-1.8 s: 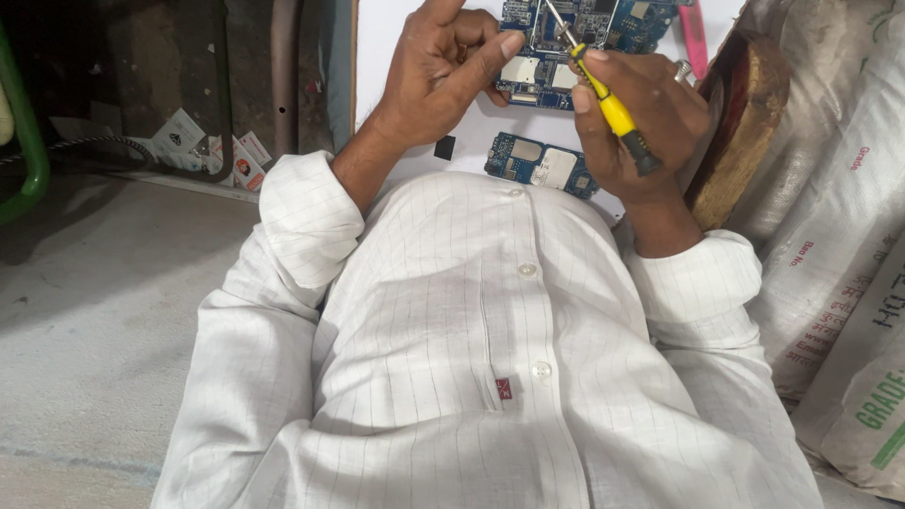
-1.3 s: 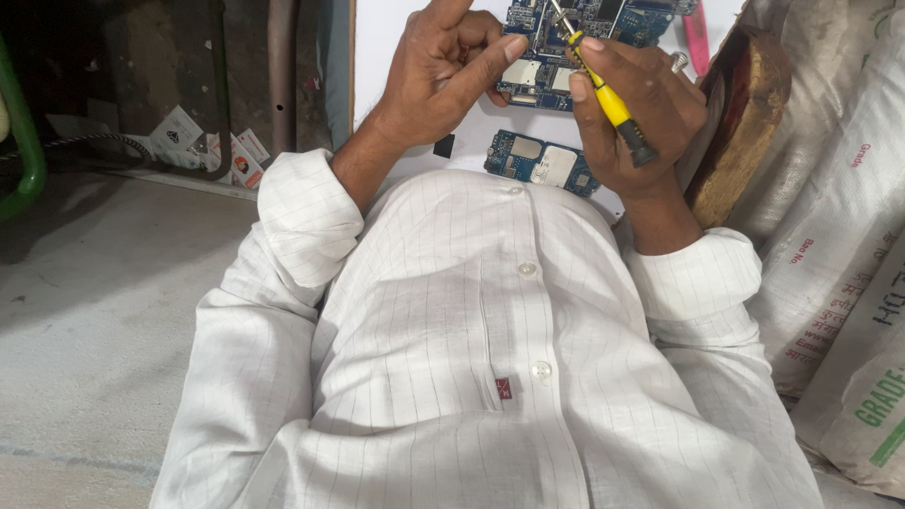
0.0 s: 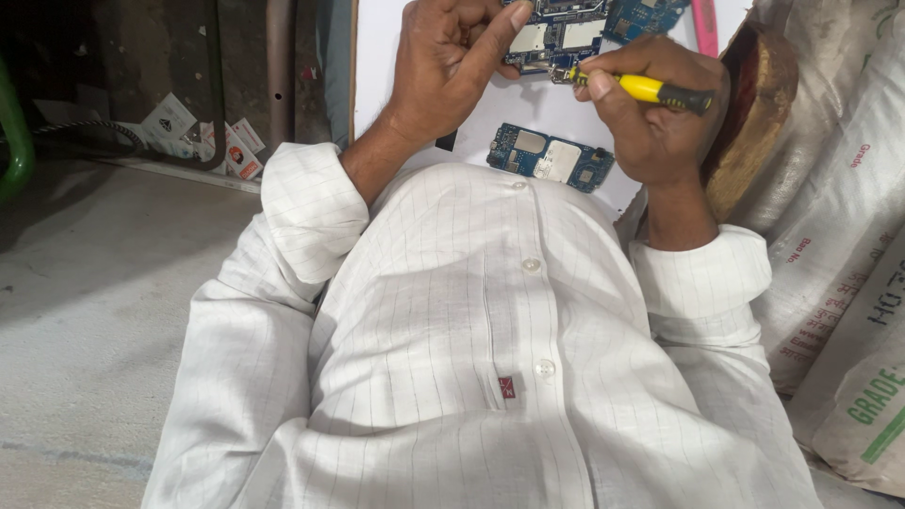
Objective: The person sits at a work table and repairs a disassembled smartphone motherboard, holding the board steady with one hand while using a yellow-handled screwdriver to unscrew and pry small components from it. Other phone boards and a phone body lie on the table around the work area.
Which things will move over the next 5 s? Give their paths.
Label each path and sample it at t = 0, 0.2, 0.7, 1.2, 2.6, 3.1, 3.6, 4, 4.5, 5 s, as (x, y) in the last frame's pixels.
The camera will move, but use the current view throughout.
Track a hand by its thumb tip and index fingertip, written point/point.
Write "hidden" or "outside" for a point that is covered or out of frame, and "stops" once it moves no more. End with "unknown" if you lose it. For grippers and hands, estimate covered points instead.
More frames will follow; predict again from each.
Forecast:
large blue motherboard: (554, 23) (556, 25) (548, 21) (543, 16) (545, 34) (541, 30) (540, 31) (539, 29) (537, 29) (533, 23)
yellow-handled screwdriver: (632, 86) (645, 82) (697, 87) (651, 60) (620, 81) (618, 83) (623, 84) (626, 85) (624, 87) (665, 84)
left hand: (518, 14)/(521, 14) (519, 12)/(523, 13) (504, 7)/(506, 35) outside/(499, 27) (507, 24)/outside (506, 15)/outside (503, 16)/outside (502, 14)/outside (499, 14)/outside (490, 12)/outside
right hand: (601, 72)/(594, 68) (610, 67)/(602, 61) (662, 67)/(659, 59) (613, 51)/(631, 23) (597, 63)/(603, 31) (597, 68)/(600, 35) (598, 60)/(602, 30) (601, 62)/(608, 29) (600, 62)/(602, 36) (647, 52)/(651, 17)

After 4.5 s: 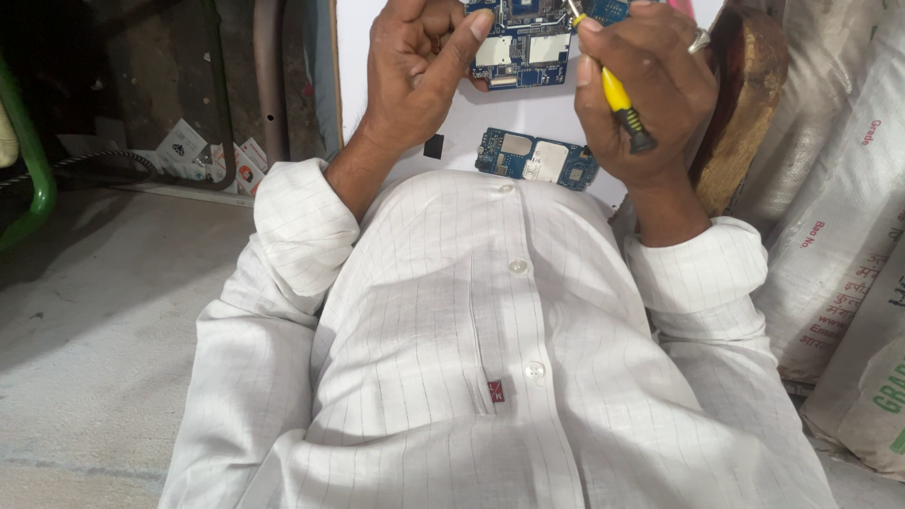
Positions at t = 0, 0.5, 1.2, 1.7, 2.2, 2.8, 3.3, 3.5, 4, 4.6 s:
yellow-handled screwdriver: (611, 82) (652, 76) (635, 70) (658, 76) (657, 68) (686, 50) (633, 78) (621, 79) stops
left hand: (482, 20)/outside (474, 19)/outside (471, 21)/outside (469, 12)/outside (469, 7)/(485, 7) (467, 6)/(486, 11) (473, 9)/(492, 11) (473, 10)/(492, 18) (473, 16)/(491, 24) (473, 18)/(493, 22)
right hand: (586, 59)/(584, 33) (631, 46)/(632, 11) (610, 43)/(617, 5) (633, 50)/(634, 18) (618, 48)/(627, 29) (648, 41)/(660, 17) (603, 60)/(610, 35) (590, 54)/(598, 33) (585, 56)/(592, 35) (587, 55)/(599, 31)

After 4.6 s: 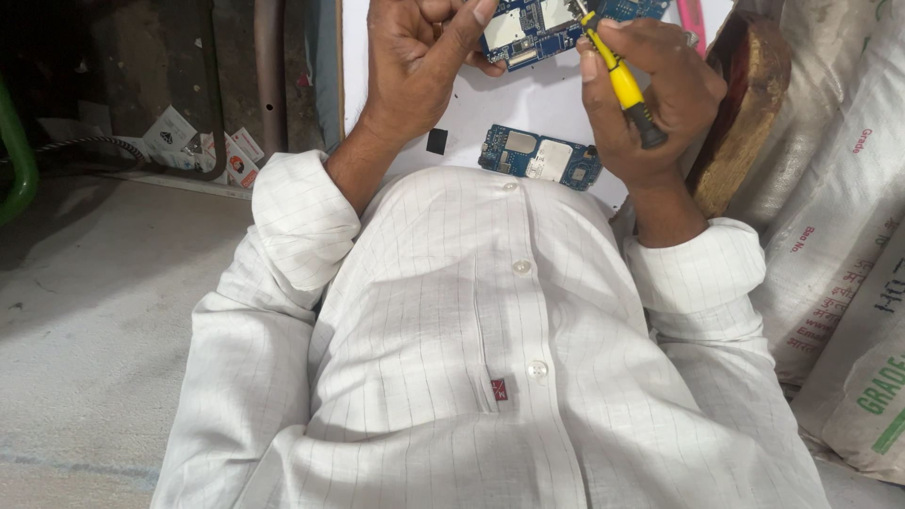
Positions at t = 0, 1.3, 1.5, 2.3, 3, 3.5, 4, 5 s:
large blue motherboard: (529, 14) (519, 28) (521, 29) (520, 37) (518, 30) (520, 25) (524, 34) (522, 36)
yellow-handled screwdriver: (621, 78) (676, 49) (684, 49) (680, 51) (666, 46) (646, 50) (684, 43) (685, 43)
right hand: (592, 55)/(605, 31) (647, 39)/(649, 19) (651, 40)/(652, 20) (647, 43)/(647, 23) (635, 36)/(630, 22) (616, 35)/(614, 17) (653, 32)/(652, 25) (649, 31)/(644, 26)

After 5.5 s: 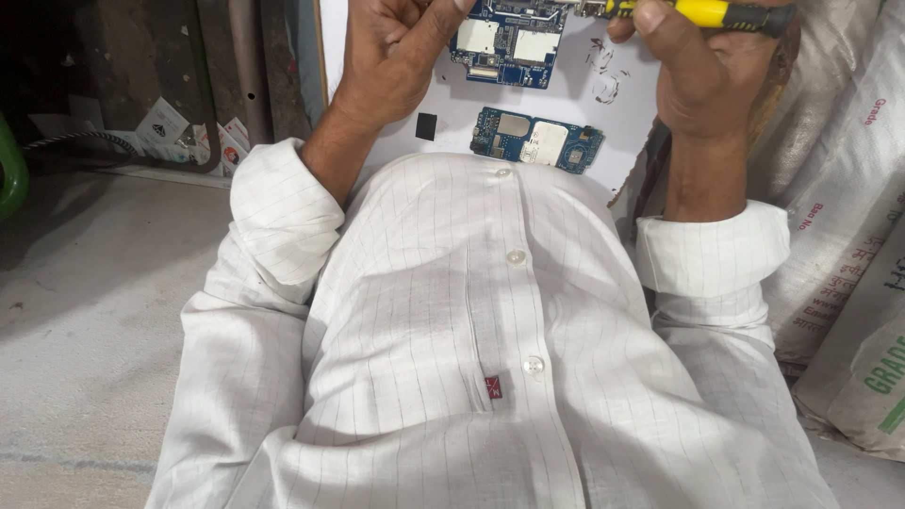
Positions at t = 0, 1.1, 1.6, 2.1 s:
large blue motherboard: (509, 27) (511, 16) (510, 6) outside
yellow-handled screwdriver: (690, 10) (690, 2) (669, 8) (629, 43)
left hand: outside/(464, 35) outside/(471, 16) outside outside
right hand: (653, 10)/(655, 2) outside outside (598, 23)/outside

